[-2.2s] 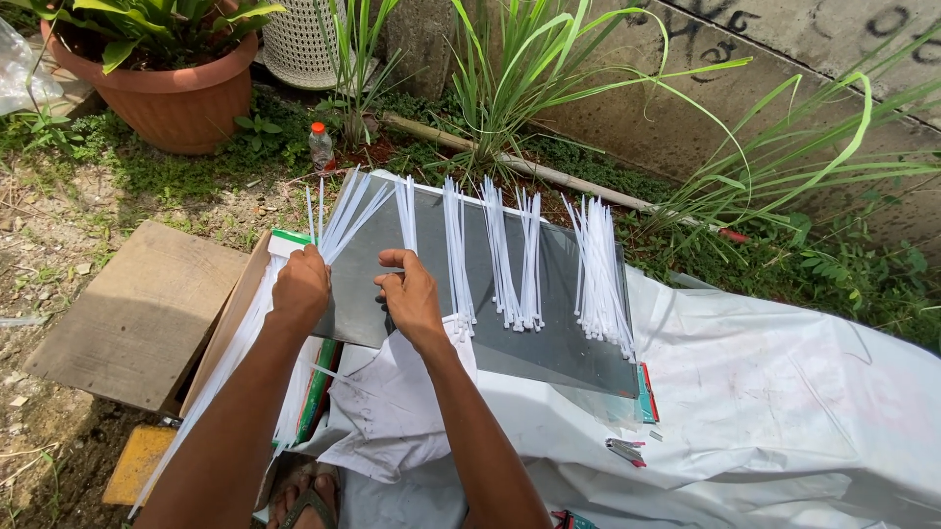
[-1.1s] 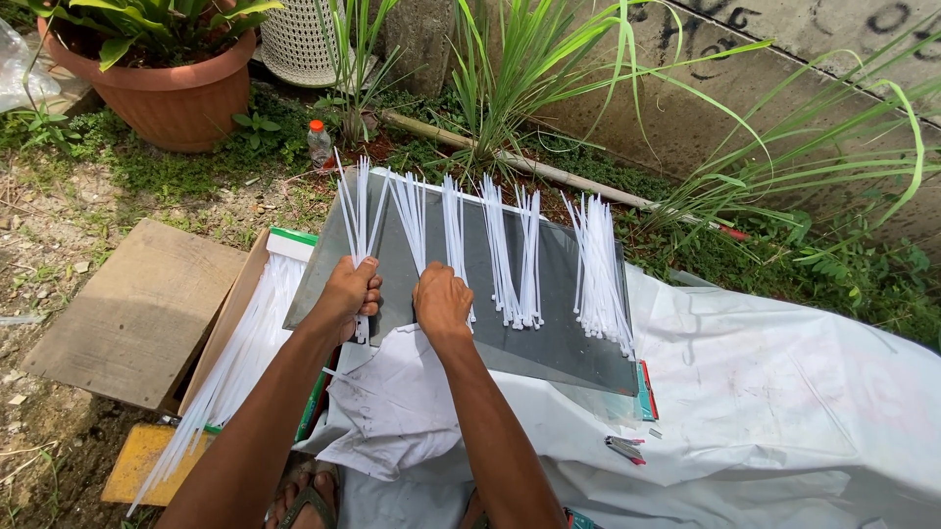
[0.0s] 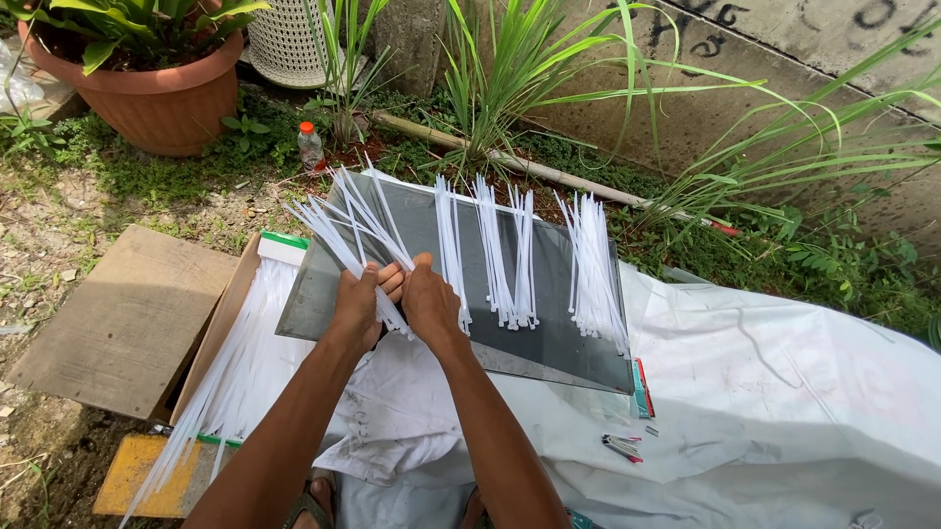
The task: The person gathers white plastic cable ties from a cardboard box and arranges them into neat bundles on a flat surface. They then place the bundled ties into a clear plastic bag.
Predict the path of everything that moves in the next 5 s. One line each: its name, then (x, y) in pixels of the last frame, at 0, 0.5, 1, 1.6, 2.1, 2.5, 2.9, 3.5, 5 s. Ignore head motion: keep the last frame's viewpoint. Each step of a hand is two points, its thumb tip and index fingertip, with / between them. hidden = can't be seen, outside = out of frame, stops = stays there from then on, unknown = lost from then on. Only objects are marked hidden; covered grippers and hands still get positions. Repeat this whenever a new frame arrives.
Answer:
bunch of white cable ties: (350, 262) (355, 234) (298, 225) (340, 219) (341, 228) (350, 239) (352, 241) (354, 244) (361, 232)
bunch of white cable ties: (450, 253) (450, 253) (450, 253) (450, 253) (446, 252) (441, 246) (441, 246) (408, 234) hidden
left hand: (378, 262)/(370, 261) (370, 253)/(382, 247) (335, 235)/(344, 230) (377, 254)/(383, 259) (374, 258)/(381, 262) (384, 265)/(389, 270) (387, 268)/(391, 272) (387, 254)/(395, 268) (405, 256)/(415, 276)
right hand: (409, 272)/(412, 279) (383, 291)/(388, 303) (450, 268)/(417, 264) (409, 266)/(449, 246) (455, 291)/(463, 292) (461, 292)/(462, 293) (461, 292)/(465, 290) (428, 278)/(420, 279) (452, 251)/(440, 243)

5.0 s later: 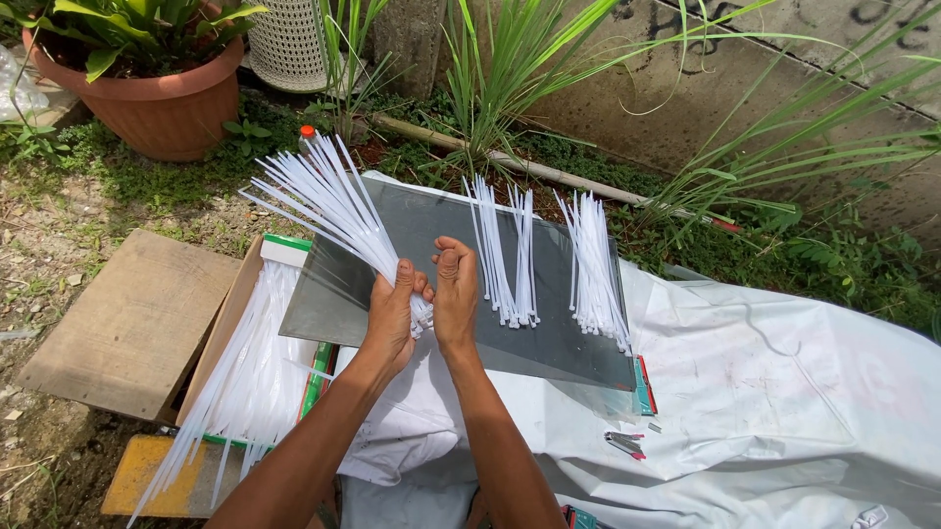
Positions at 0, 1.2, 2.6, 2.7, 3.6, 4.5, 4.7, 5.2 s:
bunch of white cable ties: (362, 232) (372, 222) (369, 224) (371, 227) (368, 229) (351, 212) (332, 213) (355, 229)
bunch of white cable ties: (491, 253) (472, 244) (468, 239) (471, 241) (462, 250) (378, 232) hidden hidden
left hand: (405, 256)/(415, 275) (409, 249)/(417, 262) (404, 249)/(413, 261) (403, 248)/(413, 261) (402, 250)/(410, 262) (408, 242)/(400, 269) (385, 228)/(390, 246) (400, 238)/(407, 252)
right hand: (451, 250)/(440, 242) (498, 289)/(498, 294) (493, 291)/(495, 286) (493, 291)/(494, 286) (480, 285)/(482, 293) (411, 286)/(415, 295) (395, 281)/(400, 262) (474, 264)/(441, 239)

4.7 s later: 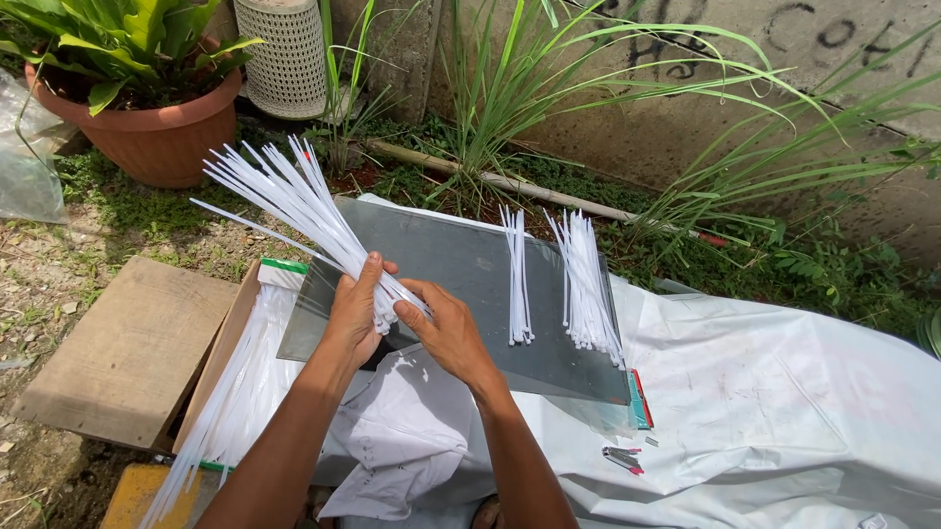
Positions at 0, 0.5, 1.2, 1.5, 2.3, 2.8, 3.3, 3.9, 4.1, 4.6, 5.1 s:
bunch of white cable ties: (329, 237) (352, 252) (371, 239) (370, 242) (371, 245) (373, 239) stops
bunch of white cable ties: (518, 276) (518, 276) (518, 276) (520, 270) (502, 273) (495, 276) (489, 275) stops
left hand: (381, 249)/(387, 267) (396, 259)/(404, 272) (417, 266)/(425, 268) (418, 271)/(417, 265) (413, 262)/(418, 281) stops
right hand: (392, 301)/(397, 283) (469, 283)/(436, 259) (499, 319)/(525, 307) (516, 318)/(535, 309) (519, 322)/(531, 320) (514, 322)/(524, 322) (509, 323)/(517, 319) stops

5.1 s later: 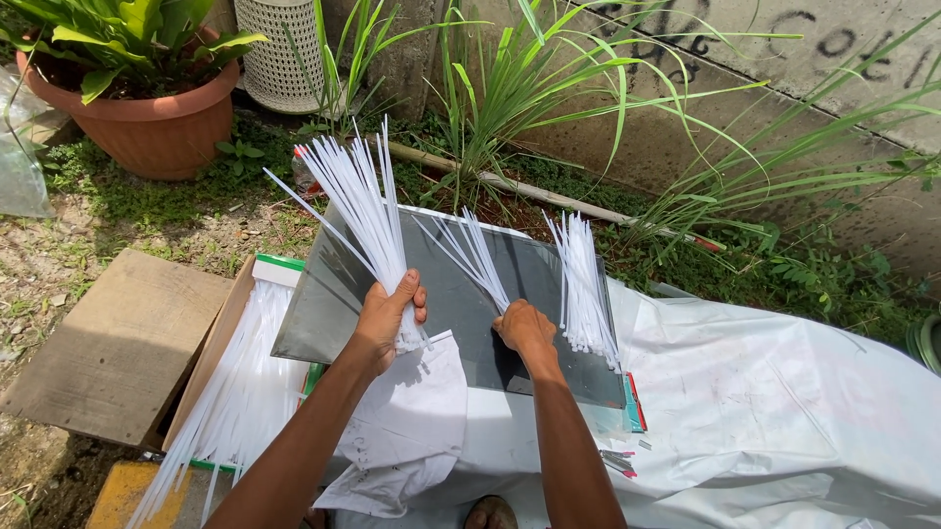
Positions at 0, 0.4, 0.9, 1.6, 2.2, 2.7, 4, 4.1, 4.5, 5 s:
bunch of white cable ties: (375, 241) (381, 241) (387, 243) (388, 252) (369, 247) (375, 249) (377, 250) (375, 248) (401, 260) (402, 268)
bunch of white cable ties: (485, 273) (488, 278) (489, 277) (429, 258) hidden hidden hidden hidden hidden hidden
thick bunch of white cable ties: (582, 288) (582, 288) (582, 288) (582, 288) (582, 288) (581, 280) (614, 286) (621, 286) (624, 289) (465, 263)
left hand: (415, 267)/(419, 279) (419, 267)/(423, 278) (428, 268)/(432, 280) (427, 273)/(440, 277) (414, 270)/(416, 273) (419, 274)/(415, 273) (420, 277)/(417, 275) (420, 276)/(417, 275) (436, 279)/(438, 291) (452, 279)/(444, 287)
right hand: (498, 322)/(517, 323) (504, 320)/(516, 326) (506, 321)/(514, 317) (447, 303)/(440, 309) (431, 331)/(429, 306) (561, 298)/(613, 290) (613, 317)/(622, 310) (621, 316)/(628, 309) (622, 311)/(630, 310) (477, 308)/(468, 297)

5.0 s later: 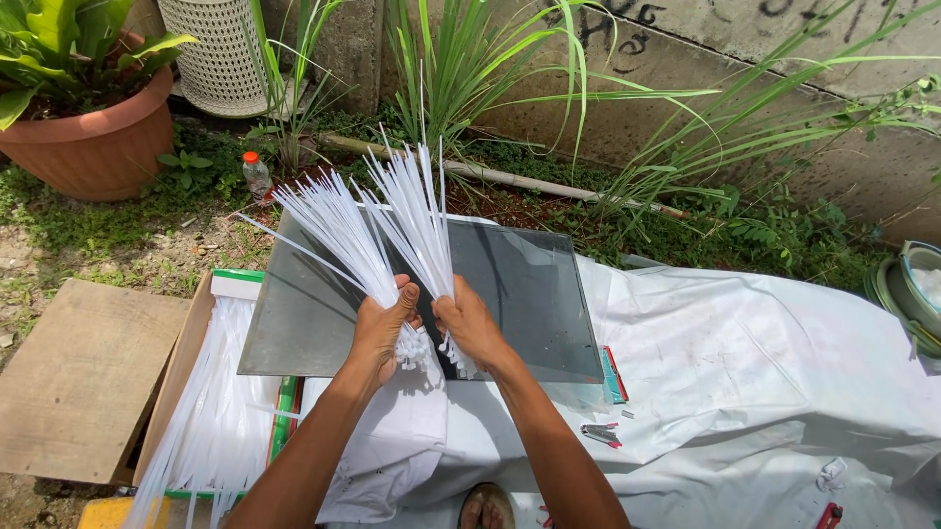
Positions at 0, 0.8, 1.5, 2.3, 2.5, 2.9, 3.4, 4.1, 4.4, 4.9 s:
bunch of white cable ties: (363, 269) (323, 250) (290, 236) (282, 211) (285, 191) (310, 199) (314, 199) (360, 229) (362, 238) (321, 236)
thick bunch of white cable ties: (431, 257) (342, 258) hidden hidden hidden hidden hidden hidden hidden hidden
single white cable tie: (282, 413) hidden hidden hidden hidden hidden (454, 395) (401, 229) hidden hidden
left hand: (416, 275)/(411, 284) (383, 272)/(381, 273) (371, 247)/(359, 251) (371, 234)/(360, 239) (364, 218)/(358, 229) (377, 227)/(372, 232) (377, 232)/(374, 235) (400, 265)/(410, 273) (412, 279)/(411, 279) (385, 250)/(379, 254)
right hand: (447, 301)/(438, 291) (389, 323)/(382, 290) (457, 270)/(416, 253) (463, 268)/(413, 265) (354, 397)/(365, 391) (323, 436)/(332, 410) (428, 352)/(423, 343) (404, 261)/(401, 261) (416, 272)/(396, 247) (487, 268)/(470, 228)

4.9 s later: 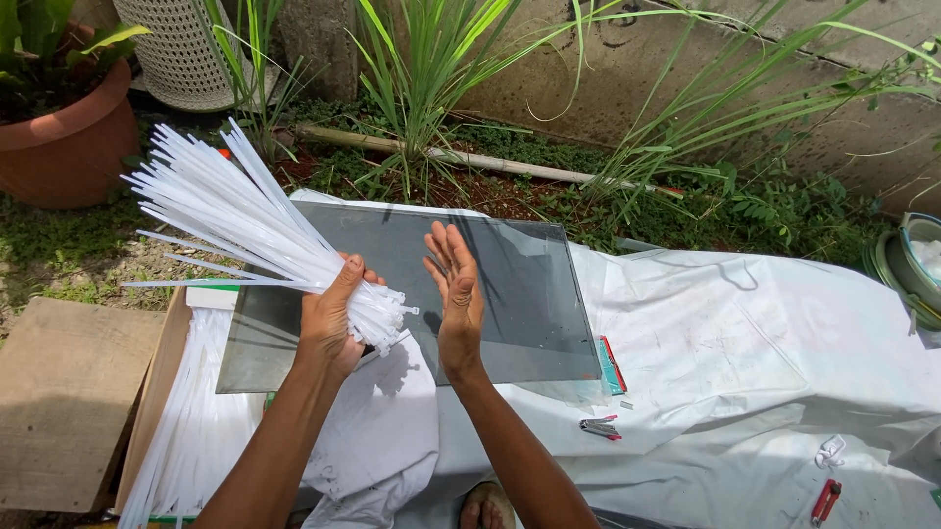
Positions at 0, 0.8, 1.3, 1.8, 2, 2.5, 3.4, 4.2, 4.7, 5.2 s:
bunch of white cable ties: (287, 245) (281, 246) (280, 247) (322, 253) (318, 256) (332, 276) (344, 284) (343, 288) (340, 285) (332, 276)
clear plastic bag: hidden (576, 385) (582, 372) (536, 278) (437, 299) (428, 297) (412, 313) stops
teal and red label card: (610, 366) (610, 366) (610, 366) (610, 366) (610, 366) (610, 366) (610, 366) (495, 292) (448, 314) (420, 313)
teal and red label card: hidden hidden hidden hidden hidden hidden hidden (504, 270) (438, 280) (559, 273)
left hand: (359, 256)/(353, 260) (352, 259)/(348, 269) (351, 264)/(346, 268) (387, 277)/(384, 272) (386, 287)/(380, 281) (389, 307)/(389, 304) (408, 317)/(408, 315) (408, 321)/(411, 318) (407, 316)/(413, 315) (392, 307)/(398, 309)
right hand: (467, 275)/(448, 229) (590, 332)/(611, 336) (592, 344)/(593, 342) (554, 265)/(550, 258) (470, 289)/(468, 282) (465, 318)/(469, 310) (586, 377)/(619, 356) (519, 290)/(529, 285) (465, 288)/(470, 291) (583, 268)/(591, 268)

